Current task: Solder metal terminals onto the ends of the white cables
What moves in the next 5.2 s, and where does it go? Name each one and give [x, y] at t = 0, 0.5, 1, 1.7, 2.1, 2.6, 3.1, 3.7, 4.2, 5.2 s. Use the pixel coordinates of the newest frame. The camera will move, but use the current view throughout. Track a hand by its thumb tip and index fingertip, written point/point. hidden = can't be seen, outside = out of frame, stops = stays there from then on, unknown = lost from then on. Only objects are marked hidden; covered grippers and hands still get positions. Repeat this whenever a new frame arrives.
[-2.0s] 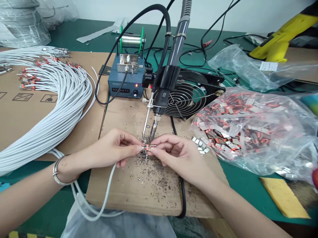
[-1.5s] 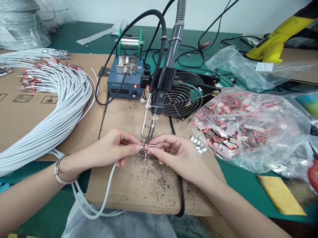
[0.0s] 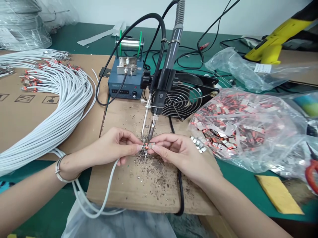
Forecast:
white cable: [110, 181] [110, 181] [111, 182] [111, 182] [112, 183] [112, 183] [113, 182] [113, 182] [112, 182] outside
metal terminal with orange end: [150, 145] [151, 146] [151, 147] [151, 147] [152, 147] [151, 148] [151, 146] [152, 147] [151, 147] outside
left hand: [143, 149]/[141, 150] [144, 147]/[142, 150] [144, 148]/[144, 151] [144, 148]/[143, 151] [144, 149]/[144, 152] [143, 149]/[142, 151] [144, 148]/[143, 151] [145, 149]/[145, 151] [143, 149]/[141, 155] outside
right hand: [151, 146]/[148, 143] [150, 147]/[149, 144] [149, 150]/[148, 146] [150, 149]/[149, 146] [151, 150]/[150, 146] [148, 151]/[148, 148] [147, 148]/[147, 145] [151, 149]/[149, 146] [150, 150]/[148, 145] outside

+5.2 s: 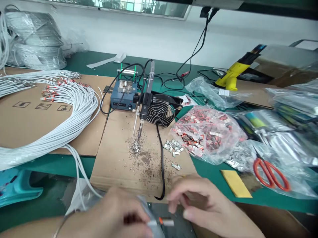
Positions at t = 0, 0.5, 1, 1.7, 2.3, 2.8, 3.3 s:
white cable: [142, 223] [93, 196] stops
metal terminal with orange end: [166, 221] [129, 202] stops
left hand: [150, 230]/[146, 225] [115, 153]/[119, 152] [134, 111]/[130, 117] [132, 119]/[129, 123] [137, 132]/[134, 136] stops

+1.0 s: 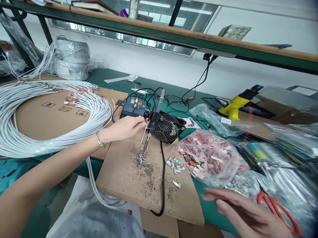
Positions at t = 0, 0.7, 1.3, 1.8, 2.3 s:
left hand: [145, 125]/[140, 129] [143, 131]/[138, 134] [145, 143]/[140, 146] stops
right hand: [213, 196]/[205, 189] [160, 123]/[157, 119] [141, 119]/[144, 118] [141, 123]/[144, 122] [144, 122]/[145, 122]

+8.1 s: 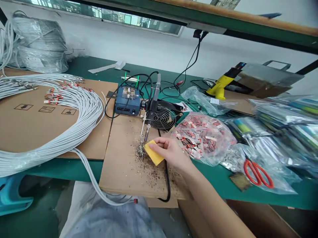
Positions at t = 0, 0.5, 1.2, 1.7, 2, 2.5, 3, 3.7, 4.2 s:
yellow sponge: [154, 152] [171, 163] [209, 176] stops
white cable: [103, 114] [103, 114] [105, 113] [137, 138] [141, 207] [142, 213] [142, 212] [140, 211] [142, 230]
right hand: [148, 146]/[149, 148] [170, 159]/[169, 156] [233, 178]/[230, 168] unknown

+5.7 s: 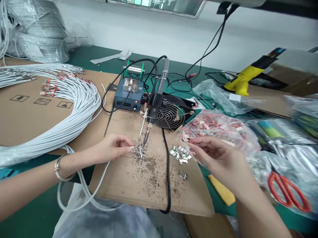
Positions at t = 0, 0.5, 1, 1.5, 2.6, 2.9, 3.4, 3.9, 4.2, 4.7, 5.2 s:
white cable: [101, 180] [111, 173] stops
metal terminal with orange end: [186, 140] [146, 146] stops
left hand: [133, 149]/[132, 148] [140, 148]/[141, 150] [141, 148]/[141, 151] [142, 147]/[142, 150] [141, 148]/[142, 151] [142, 148]/[142, 151] [141, 148]/[142, 152] [141, 149]/[140, 154] [141, 149]/[137, 152] stops
right hand: [188, 146]/[188, 143] [145, 147]/[145, 146] [147, 147]/[146, 145] [147, 147]/[145, 145] [148, 146]/[146, 144] [148, 146]/[146, 144] [146, 146]/[146, 144] [146, 146]/[146, 144] stops

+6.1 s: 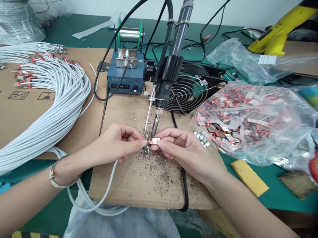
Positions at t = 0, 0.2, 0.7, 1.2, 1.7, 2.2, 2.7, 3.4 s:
right hand: [157, 142]/[152, 139] [158, 142]/[153, 138] [154, 142]/[152, 140] [148, 147]/[151, 141] [148, 145]/[149, 142] [153, 142]/[152, 139] [156, 143]/[153, 139] [153, 143]/[151, 140]

